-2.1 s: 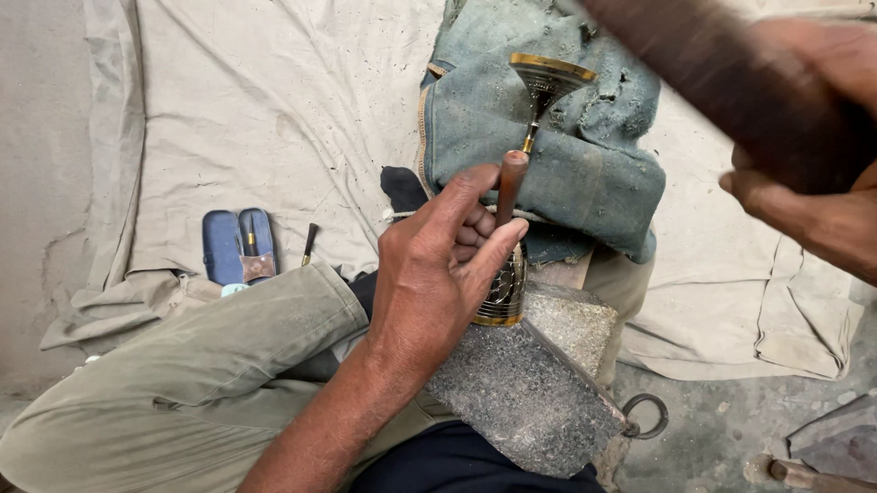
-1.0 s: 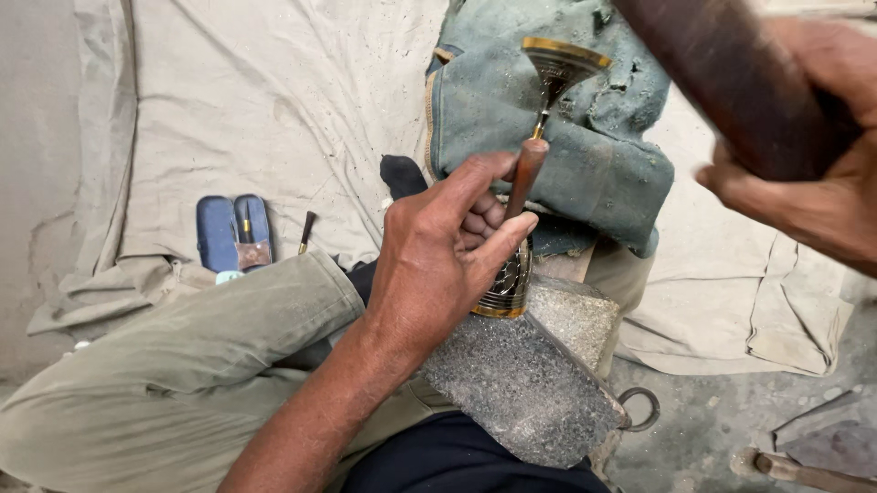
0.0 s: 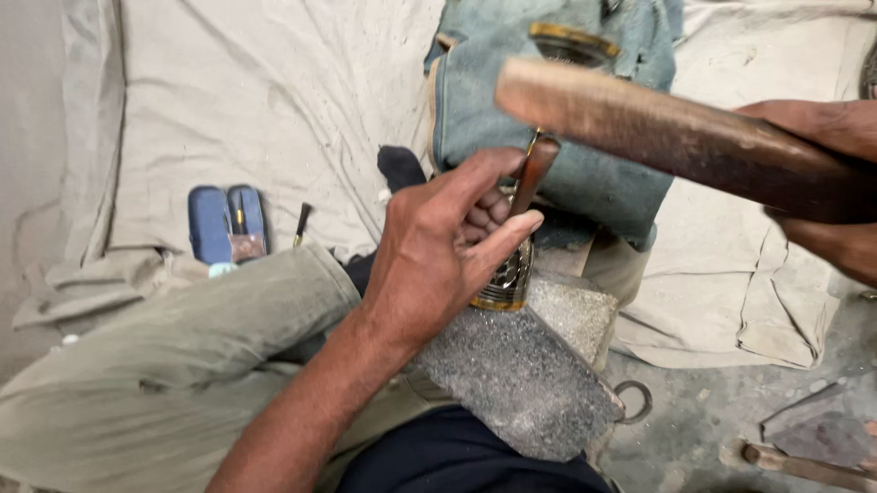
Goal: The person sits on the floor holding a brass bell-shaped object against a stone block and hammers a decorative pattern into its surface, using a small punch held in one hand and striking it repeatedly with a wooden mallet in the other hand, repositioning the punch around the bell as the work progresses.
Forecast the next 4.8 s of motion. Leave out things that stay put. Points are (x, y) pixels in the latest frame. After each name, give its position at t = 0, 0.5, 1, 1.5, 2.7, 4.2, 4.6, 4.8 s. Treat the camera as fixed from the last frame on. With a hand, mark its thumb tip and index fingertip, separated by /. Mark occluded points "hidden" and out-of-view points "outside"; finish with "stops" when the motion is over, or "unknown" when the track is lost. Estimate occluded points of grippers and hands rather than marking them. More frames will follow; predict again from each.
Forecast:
wooden mallet stick: (685, 141) (708, 107) (714, 129) (780, 115) (862, 199) (813, 254) (742, 224) (701, 269)
small brown punch: (533, 175) (532, 173) (533, 176) (535, 175) (541, 187) (504, 216) (519, 242) (517, 245)
left hand: (534, 228)/(526, 156) (534, 225)/(524, 153) (533, 231)/(533, 153) (529, 235)/(538, 149) (523, 237)/(535, 166) (496, 269)/(515, 198) (499, 281)/(523, 215) (503, 285)/(529, 222)
right hand: (722, 193)/(714, 117) (752, 153)/(792, 133) (755, 203)/(785, 188) (761, 235)/(781, 224) (759, 269)/(780, 258) (708, 296)/(759, 236) (712, 325)/(741, 289) (711, 334)/(741, 305)

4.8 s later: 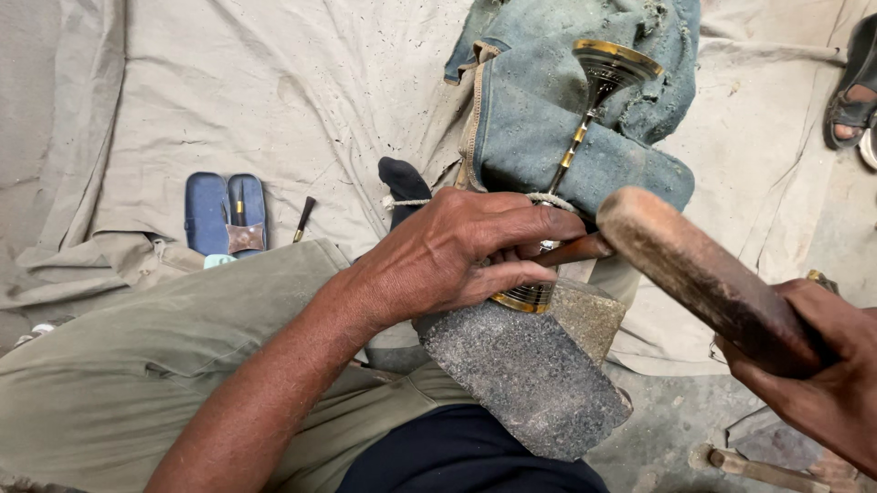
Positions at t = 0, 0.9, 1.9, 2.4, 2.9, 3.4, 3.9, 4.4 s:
wooden mallet stick: (713, 283) (797, 339) (784, 238) (751, 271) (753, 257) (819, 248) (723, 269) (771, 254)
small brown punch: (569, 252) (491, 178) (595, 259) stops
left hand: (550, 289)/(584, 230) (512, 227)/(515, 165) (570, 300)/(603, 243) (574, 299)/(610, 243) (572, 296)/(603, 238) stops
right hand: (720, 343)/(749, 318) (705, 329)/(738, 311) (764, 321)/(765, 270) (777, 289)/(789, 263) (756, 325)/(763, 281) (819, 286)/(799, 286) (741, 320)/(763, 277) (742, 319)/(753, 288)

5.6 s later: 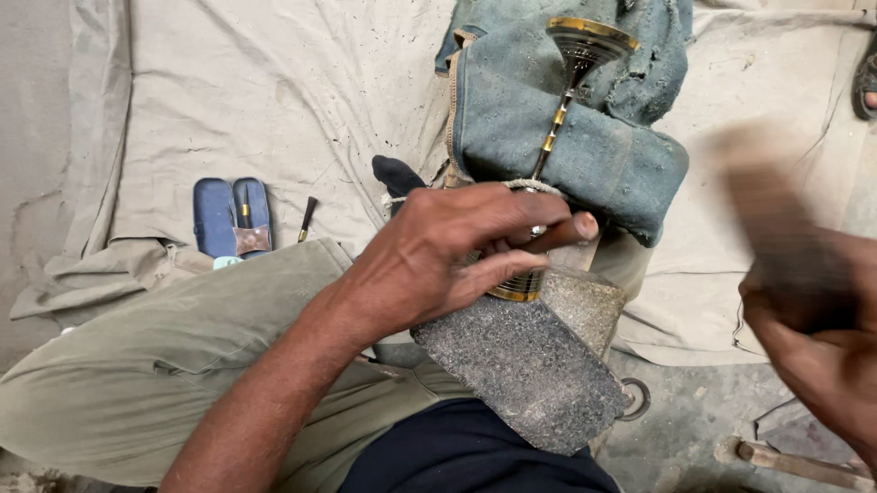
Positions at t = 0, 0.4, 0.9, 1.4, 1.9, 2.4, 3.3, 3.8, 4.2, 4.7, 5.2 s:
wooden mallet stick: (781, 233) (768, 191) (728, 222) (829, 205) (708, 204) (708, 184) (833, 173) (709, 253) (810, 213) (821, 184) (693, 133)
small brown punch: (560, 234) (544, 207) (560, 226) (537, 220) (552, 226) (557, 227) (566, 235) (565, 242) (511, 190) (545, 191) (529, 184)
left hand: (542, 273)/(566, 206) (538, 259)/(556, 190) (543, 264)/(561, 196) (546, 266)/(546, 200) (554, 266)/(552, 201) (555, 265)/(551, 207) (556, 274)/(574, 212) (551, 275)/(562, 213) (529, 239)/(525, 169) (546, 240)/(548, 164) (544, 224)/(521, 161)
right hand: (775, 293)/(786, 262) (768, 267)/(772, 247) (773, 272)/(793, 239) (728, 288)/(763, 267) (739, 251)/(736, 178) (749, 259)/(749, 224) (733, 279)/(740, 226) (723, 294)/(727, 231) (720, 278)/(752, 236) (739, 278)/(763, 236) (769, 184)/(747, 124)

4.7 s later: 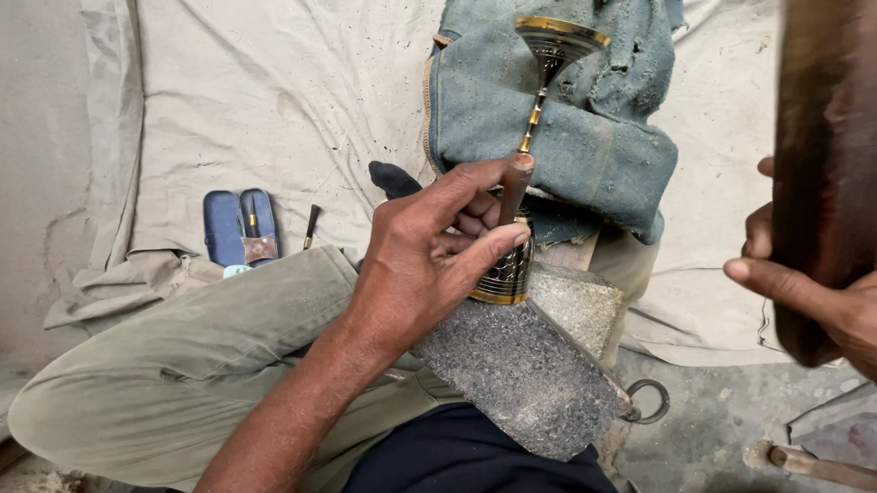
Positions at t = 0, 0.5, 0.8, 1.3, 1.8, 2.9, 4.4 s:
wooden mallet stick: (826, 171) (673, 124) (660, 72) (746, 68) (803, 64) (679, 81) (781, 147)
small brown punch: (513, 192) (497, 185) (495, 184) (508, 190) (510, 185) (515, 189) (520, 220)
left hand: (517, 242)/(514, 164) (515, 226)/(486, 162) (513, 227)/(483, 168) (521, 228)/(497, 166) (522, 229)/(498, 162) (524, 235)/(514, 159) (512, 270)/(517, 197)
right hand: (742, 274)/(766, 228) (757, 175)/(729, 111) (746, 146)/(736, 70) (733, 162)/(716, 94) (743, 166)/(734, 98) (707, 177)/(696, 89) (735, 270)/(760, 237)

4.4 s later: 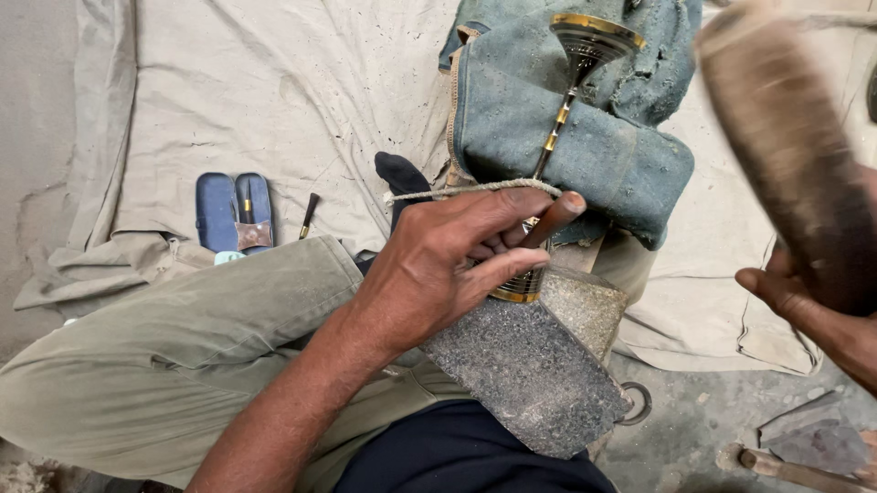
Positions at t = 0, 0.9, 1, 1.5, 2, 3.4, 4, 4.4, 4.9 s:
wooden mallet stick: (792, 164) (729, 228) (843, 154) (847, 200) (751, 115) (728, 190) (777, 106) outside (860, 149)
small brown punch: (551, 220) (558, 227) (560, 221) (520, 151) (559, 162) (564, 179) (572, 155) (577, 158) (580, 165)
left hand: (538, 270)/(551, 197) (537, 269)/(555, 207) (534, 265)/(556, 205) (536, 199)/(534, 138) (557, 223)/(570, 134) (553, 231)/(564, 154) (557, 212)/(573, 138) (560, 217)/(579, 136) (560, 217)/(587, 140)
right hand: (740, 280)/(766, 249) (761, 302)/(765, 257) (766, 303)/(775, 255) (783, 253)/(812, 193) (763, 225)/(770, 153) (765, 251)/(759, 195) (776, 210)/(794, 204) (776, 234)/(794, 168) (765, 253)/(791, 206)

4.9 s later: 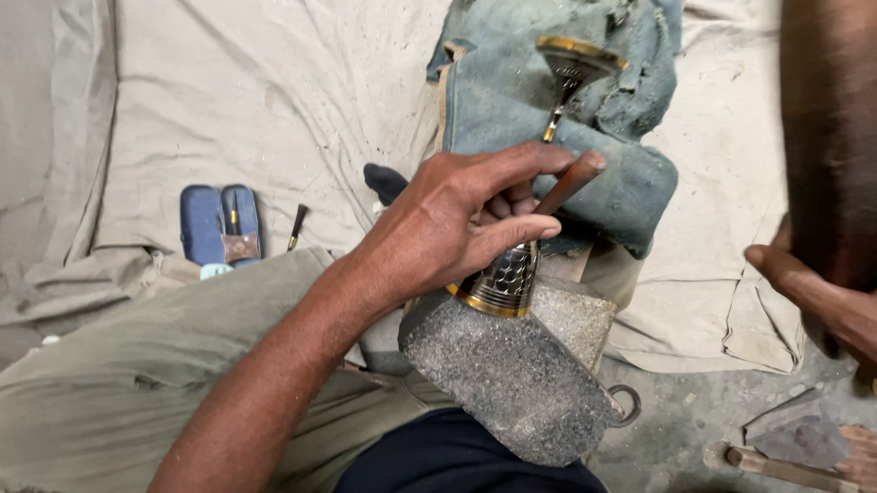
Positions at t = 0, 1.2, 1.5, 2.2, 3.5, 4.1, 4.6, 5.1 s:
wooden mallet stick: (832, 164) (593, 268) (580, 241) (634, 250) (709, 127) (680, 156) (700, 122) (804, 74)
small brown punch: (567, 185) (454, 232) (472, 260) (459, 208) (481, 215) (490, 212) (495, 212) (498, 210)
black and gold brass goblet: (541, 162) (531, 168) (525, 185) (534, 164) stops
left hand: (549, 236)/(574, 162) (457, 266)/(463, 208) (474, 295)/(472, 239) (469, 253)/(464, 209) (489, 260)/(477, 185) (491, 263)/(484, 187) (495, 263)/(490, 187) (495, 259)/(490, 183)
right hand: (746, 263)/(769, 218) (579, 352)/(577, 268) (580, 328)/(553, 235) (603, 317)/(605, 263) (766, 228)/(758, 174) (785, 230)/(762, 160) (781, 223)/(771, 169) (778, 218)/(781, 179)

